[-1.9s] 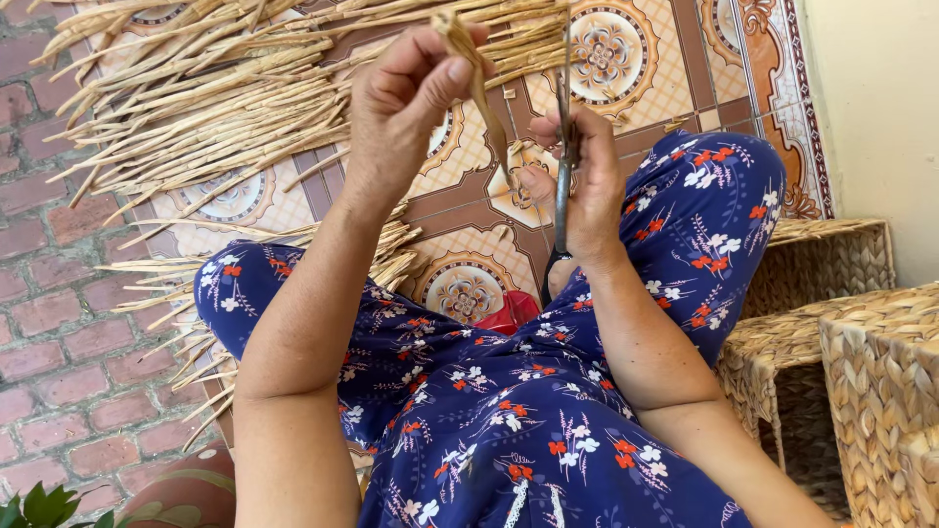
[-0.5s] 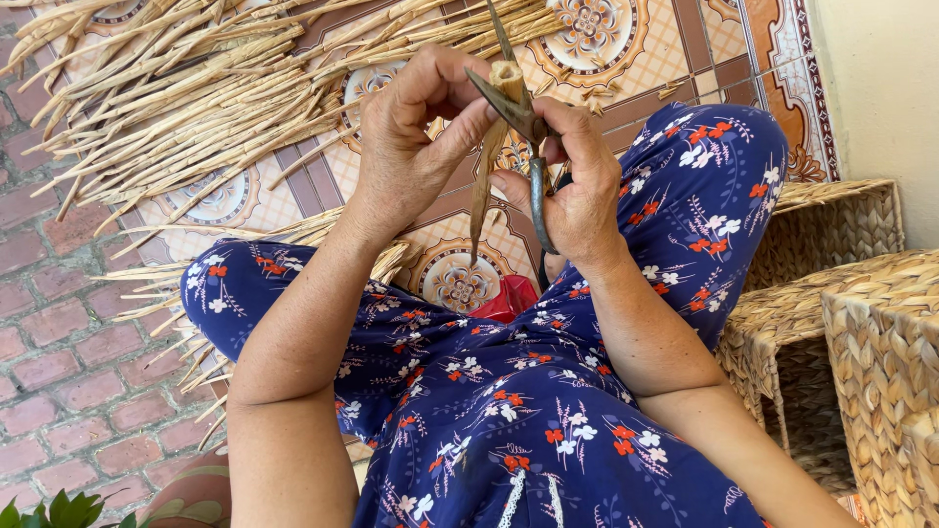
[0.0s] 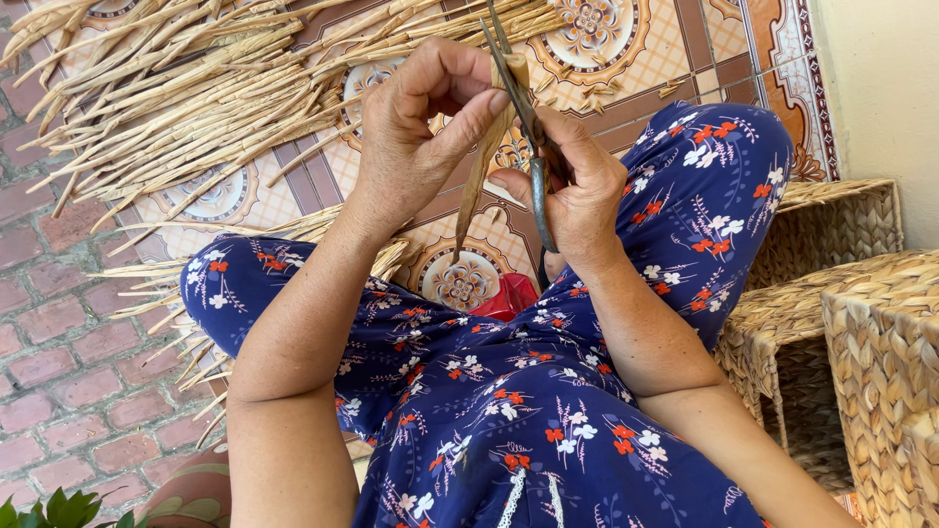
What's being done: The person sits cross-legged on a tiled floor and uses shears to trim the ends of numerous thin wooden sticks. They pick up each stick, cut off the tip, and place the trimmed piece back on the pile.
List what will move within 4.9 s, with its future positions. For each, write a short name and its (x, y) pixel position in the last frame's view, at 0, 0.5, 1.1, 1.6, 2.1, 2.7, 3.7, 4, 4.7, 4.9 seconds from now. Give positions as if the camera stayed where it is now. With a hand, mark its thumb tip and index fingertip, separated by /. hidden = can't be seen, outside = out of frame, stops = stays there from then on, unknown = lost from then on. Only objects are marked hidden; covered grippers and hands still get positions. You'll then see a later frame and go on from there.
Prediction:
metal shears: (531, 135) (561, 117) (606, 103) (583, 102) (538, 124) (559, 73) (444, 170) (510, 131) (525, 150) (522, 152)
dried tan stick: (478, 169) (439, 148) (232, 235) hidden hidden hidden hidden hidden hidden hidden
long dried tan stick with bent tip: hidden hidden (367, 119) (367, 119) (439, 124) (516, 63) (259, 115) (314, 177) (441, 163) (443, 172)
left hand: (500, 97)/(493, 80) (435, 78)/(427, 75) (321, 186)/(311, 172) (393, 160)/(368, 120) (411, 148)/(405, 150) (492, 191)/(488, 179) outside (390, 79)/(371, 68) (487, 153)/(477, 124) (484, 150)/(474, 131)
right hand: (489, 174)/(531, 111) (512, 148)/(545, 101) (564, 136)/(581, 107) (594, 110)/(554, 107) (510, 139)/(521, 126) (518, 102)/(532, 74) (437, 205)/(447, 150) (469, 185)/(501, 111) (480, 208)/(516, 131) (475, 211)/(520, 125)

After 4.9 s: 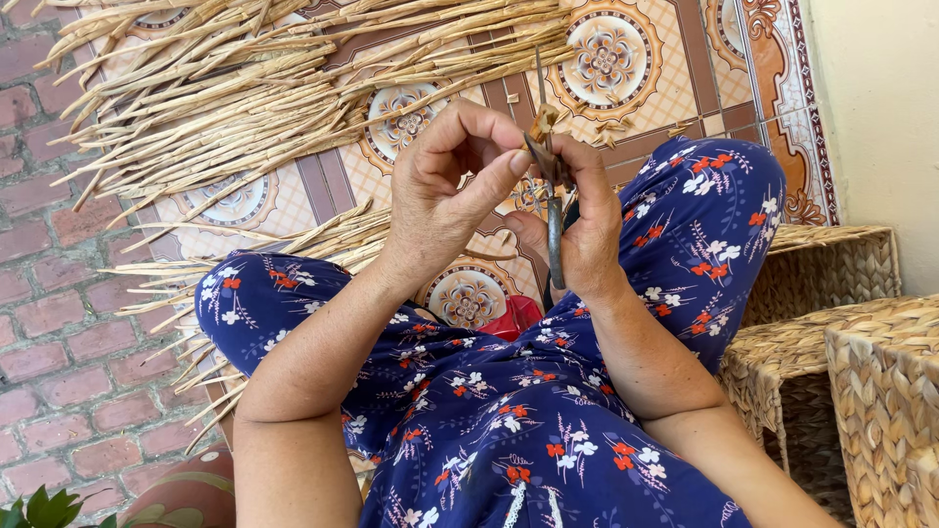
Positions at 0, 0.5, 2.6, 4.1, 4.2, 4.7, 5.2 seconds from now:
metal shears: (550, 169) (550, 176) (614, 146) (576, 135) (570, 138) (522, 181) (495, 210)
long dried tan stick with bent tip: (524, 164) (549, 168) (205, 243) hidden hidden hidden hidden
long thick dried tan stick: hidden hidden hidden (498, 127) (534, 135) (486, 164) (414, 166)
left hand: (521, 162)/(514, 144) (526, 165)/(520, 134) (306, 151)/(299, 156) (498, 140)/(486, 143) (523, 164)/(499, 166) (395, 67)/(410, 54) (369, 56)/(377, 57)
right hand: (503, 220)/(550, 144) (497, 222)/(550, 151) (571, 179)/(590, 150) (545, 141)/(555, 134) (547, 142)/(554, 134) (484, 218)/(492, 182) (466, 233)/(483, 177)

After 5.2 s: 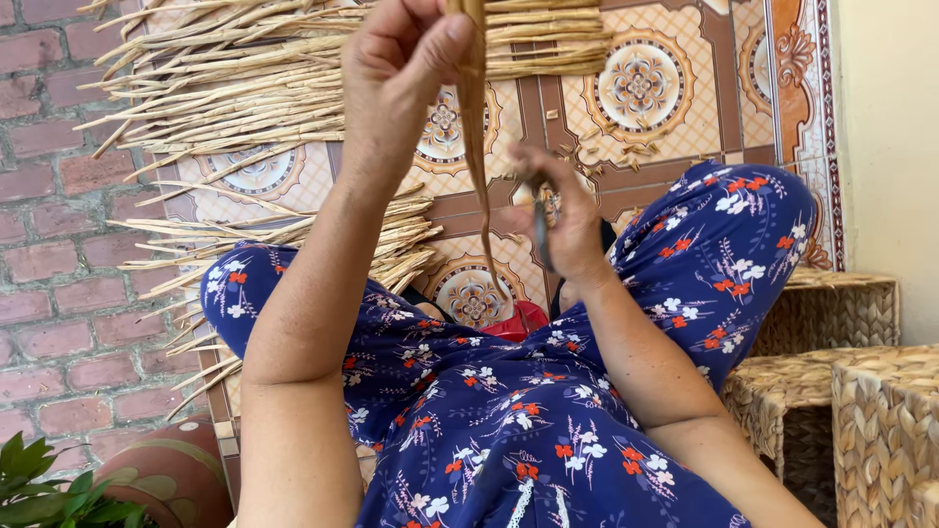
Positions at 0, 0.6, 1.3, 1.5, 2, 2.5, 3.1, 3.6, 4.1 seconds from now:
metal shears: (537, 198) (700, 194) (685, 169) (706, 188) (695, 193) (703, 183) (620, 175) (585, 182) (583, 182)
long thick dried tan stick: (474, 139) (593, 196) (571, 218) (573, 209) (592, 197) (585, 191) (548, 182) (546, 198) (557, 206)
left hand: (454, 23)/(459, 27) (603, 190)/(592, 174) (597, 199)/(596, 187) (593, 189)/(592, 180) (600, 190)/(594, 182) (592, 178)/(587, 167) (564, 142)/(558, 133) stops
right hand: (504, 217)/(531, 163) (619, 200)/(678, 164) (615, 199)/(651, 155) (619, 193)/(672, 165) (617, 194)/(665, 174) (616, 193)/(671, 164) (561, 215)/(618, 154) (531, 228)/(587, 162) (532, 225)/(579, 168)

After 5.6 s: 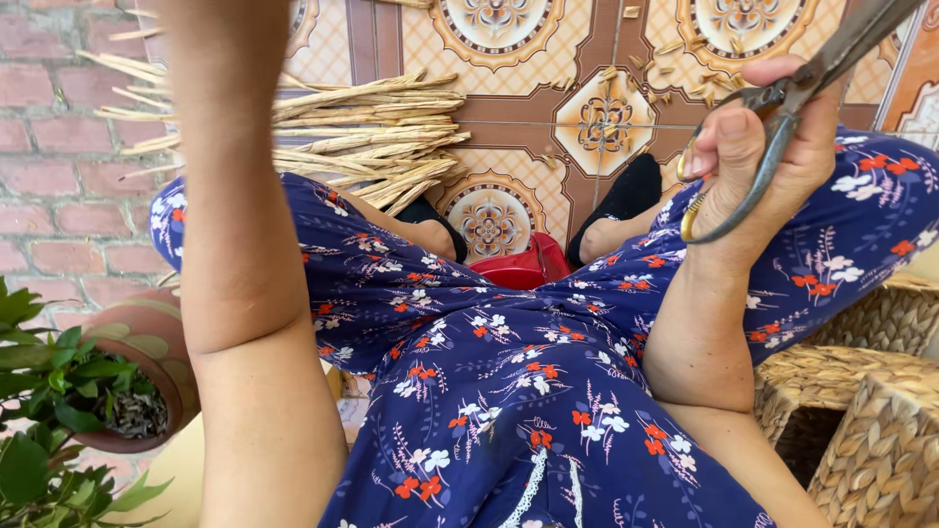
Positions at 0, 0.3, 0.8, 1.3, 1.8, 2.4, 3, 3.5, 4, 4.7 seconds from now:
metal shears: (795, 94) (805, 76) (775, 58) (744, 37) (775, 48) (774, 83) (732, 100) (728, 99) (731, 98) (721, 106)
tapered dried tan stick: outside outside outside outside outside (760, 72) (735, 103) (723, 107) (718, 108) (706, 125)
right hand: (737, 113)/(754, 92) (743, 96)/(757, 81) (724, 70)/(738, 66) (694, 50)/(712, 35) (709, 70)/(731, 44) (682, 112)/(760, 50) (639, 139)/(753, 58) (636, 130)/(756, 59) (635, 130)/(764, 56) (628, 141)/(738, 70)

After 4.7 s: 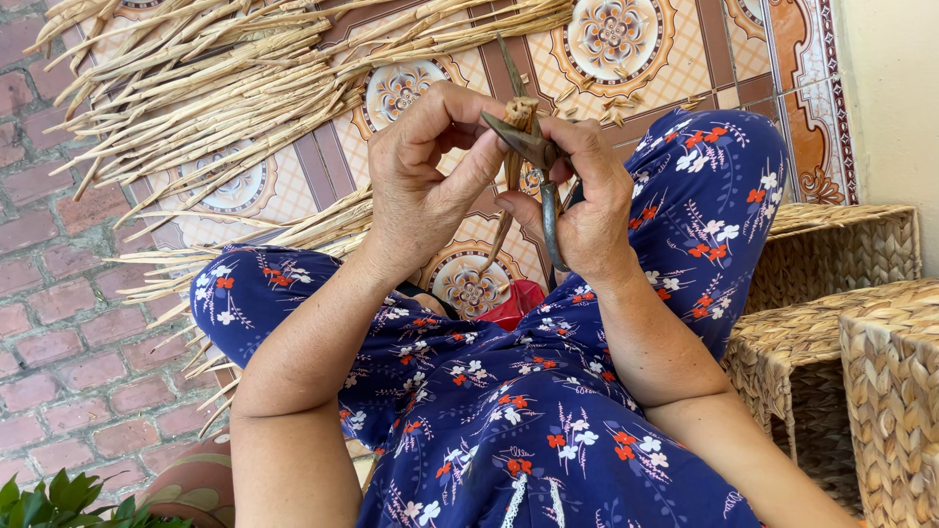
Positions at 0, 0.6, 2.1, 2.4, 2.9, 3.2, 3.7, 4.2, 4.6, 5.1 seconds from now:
metal shears: (541, 154) (543, 153) (570, 123) (568, 112) (550, 100) (550, 107) (560, 117) (562, 143) (549, 144) (547, 149)
tapered dried tan stick: (512, 179) (513, 185) hidden (251, 220) (257, 215) (257, 215) hidden hidden hidden hidden
dried tan stick with crooked tip: hidden hidden hidden hidden (233, 167) (232, 172) (454, 69) (517, 146) (507, 169) (511, 170)
right hand: (489, 201)/(536, 127) (495, 197)/(537, 127) (530, 158)/(552, 126) (531, 144)/(550, 117) (518, 131)/(535, 106) (520, 135)/(534, 110) (511, 165)/(543, 99) (510, 178)/(545, 115) (496, 203)/(540, 115) (495, 202)/(546, 117)

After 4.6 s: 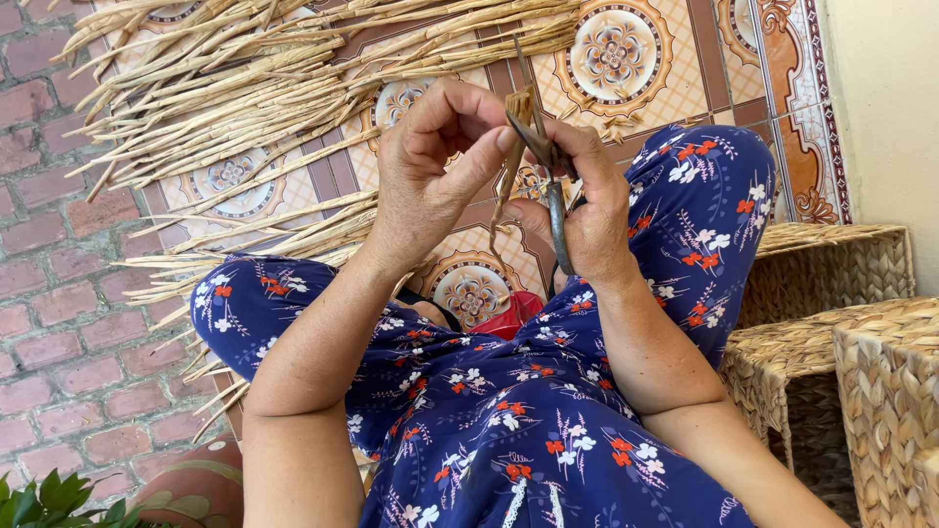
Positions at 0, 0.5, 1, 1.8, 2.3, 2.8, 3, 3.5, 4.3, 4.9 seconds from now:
metal shears: (549, 155) (547, 160) (542, 165) (544, 161) (581, 148) (581, 139) (582, 134) (565, 125) (555, 142) (563, 150)
dried tan stick with crooked tip: (508, 176) (511, 178) (512, 185) (514, 189) (329, 202) (234, 209) (268, 225) (271, 223) hidden hidden
slender dried tan stick: (260, 179) (260, 179) (260, 179) (260, 179) (260, 179) (260, 179) (260, 179) (260, 179) (451, 71) (538, 157)
right hand: (497, 211)/(540, 128) (496, 210)/(547, 130) (491, 216)/(537, 143) (501, 209)/(538, 140) (531, 187)/(559, 142) (536, 170)/(563, 137) (537, 168)/(564, 138) (529, 150)/(546, 130) (507, 184)/(547, 115) (507, 209)/(569, 126)

